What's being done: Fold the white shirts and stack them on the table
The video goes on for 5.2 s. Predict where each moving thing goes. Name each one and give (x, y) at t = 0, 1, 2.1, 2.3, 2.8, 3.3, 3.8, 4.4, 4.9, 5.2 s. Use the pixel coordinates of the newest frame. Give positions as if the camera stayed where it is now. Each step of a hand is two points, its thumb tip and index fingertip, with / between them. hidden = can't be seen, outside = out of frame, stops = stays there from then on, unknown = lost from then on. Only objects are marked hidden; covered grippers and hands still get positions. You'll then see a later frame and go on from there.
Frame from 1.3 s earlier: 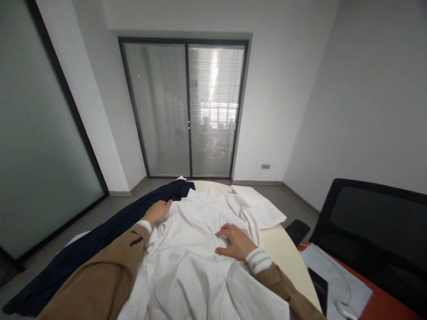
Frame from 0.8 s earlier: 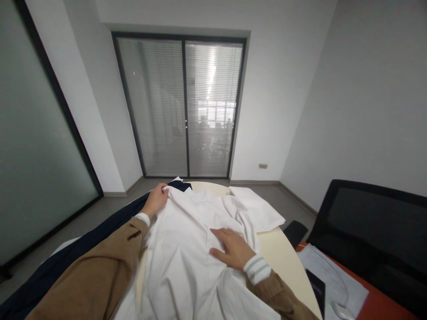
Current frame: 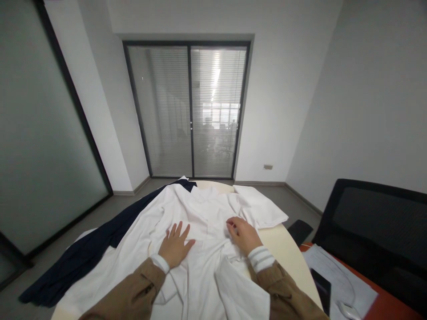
white long-sleeved shirt: (202, 252) hidden (190, 260) (194, 258) (198, 256) stops
left hand: (193, 240)/(189, 226) (187, 239)/(188, 228) (186, 238)/(184, 222) (178, 227)/(181, 215) (190, 239)/(189, 217) (187, 236)/(191, 225) (190, 245)/(194, 242) (190, 244)/(192, 242) (184, 254)/(188, 239) (188, 245)/(188, 242)

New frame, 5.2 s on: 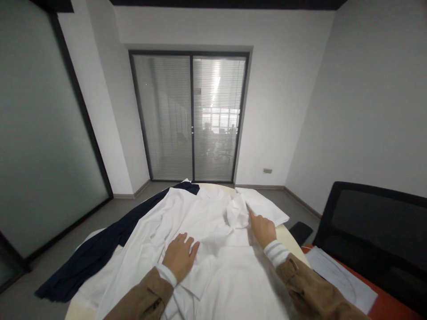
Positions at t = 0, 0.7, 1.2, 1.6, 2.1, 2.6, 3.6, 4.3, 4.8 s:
white long-sleeved shirt: (207, 255) (202, 248) (200, 245) (202, 244) (202, 245) (202, 247) (208, 253) stops
left hand: (196, 243)/(195, 241) (191, 244)/(196, 244) (188, 236)/(193, 246) (190, 230)/(191, 238) (189, 230)/(191, 242) (191, 230)/(192, 241) (191, 232)/(194, 223) (202, 261)/(210, 252) (168, 221)/(172, 240)
right hand: (256, 221)/(252, 216) (244, 201)/(245, 201) (240, 199)/(243, 200) (248, 190)/(250, 192) (241, 196)/(245, 197) (247, 195)/(249, 191) (262, 218)/(265, 221) (249, 217)/(249, 215) (223, 232)/(227, 218)

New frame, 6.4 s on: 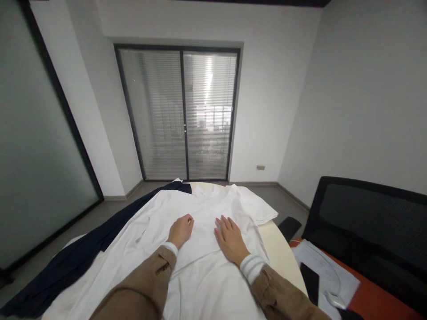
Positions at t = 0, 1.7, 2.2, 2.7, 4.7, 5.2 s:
left hand: (192, 221)/(193, 221) (167, 246)/(168, 240) (162, 229)/(164, 223) (137, 221)/(134, 219) (182, 218)/(191, 228) (161, 248)/(153, 251)

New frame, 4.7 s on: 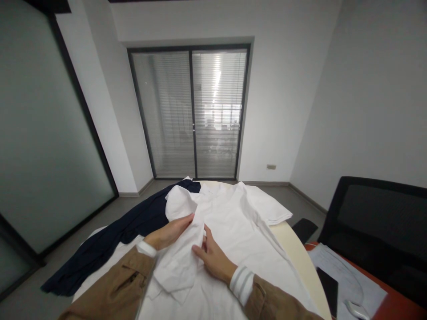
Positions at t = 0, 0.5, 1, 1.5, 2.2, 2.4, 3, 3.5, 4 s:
left hand: (197, 214)/(205, 224) (176, 242)/(169, 245) (178, 218)/(172, 206) (172, 221)/(169, 206) (173, 217)/(174, 207) (172, 217)/(173, 206) (173, 224)/(169, 205) (170, 223)/(171, 211) (176, 222)/(181, 210)
right hand: (194, 247)/(198, 223) (210, 226)/(210, 217) (211, 226)/(209, 220) unknown

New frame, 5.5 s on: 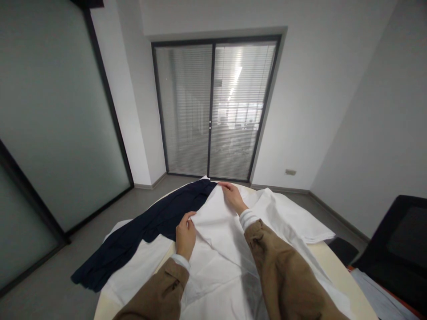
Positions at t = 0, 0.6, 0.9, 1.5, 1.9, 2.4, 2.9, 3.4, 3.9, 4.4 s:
white long-sleeved shirt: (232, 254) (236, 259) (241, 262) (244, 268) (244, 271) (243, 270) (243, 268) (241, 264) (241, 260) (241, 257)
left hand: (190, 221)/(195, 213) (189, 219)/(192, 216) (187, 221)/(190, 216) (188, 222)/(191, 218) (189, 223)/(192, 218) (188, 225)/(192, 215) (188, 222)/(192, 214) (188, 223)/(188, 212) (199, 207)/(197, 211) (200, 205)/(198, 203)
right hand: (221, 186)/(218, 183) (230, 219)/(231, 212) (244, 228)/(243, 223) (265, 242)/(264, 237) (279, 255)/(279, 251) (289, 264)/(289, 265) (253, 242)/(248, 229) (227, 245)/(225, 227) (229, 247)/(225, 229) (229, 248)/(224, 231)

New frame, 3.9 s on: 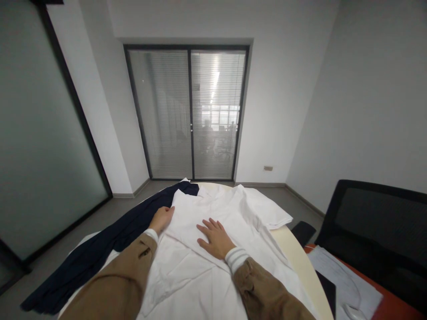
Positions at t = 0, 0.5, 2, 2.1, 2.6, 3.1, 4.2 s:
white long-sleeved shirt: (215, 253) (216, 250) (216, 257) (217, 257) (223, 256) (223, 258) (226, 261)
left hand: (174, 208)/(172, 212) (176, 207)/(175, 204) (184, 219)/(187, 204) (186, 218)/(189, 203) (203, 227)/(207, 214) (192, 254)/(189, 249) (201, 279)/(211, 267)
right hand: (199, 242)/(198, 226) (199, 242)/(196, 228) (198, 252)/(195, 232) (198, 252)/(195, 233) (207, 234)/(202, 226) (207, 232)/(201, 224) (213, 226)/(207, 221)

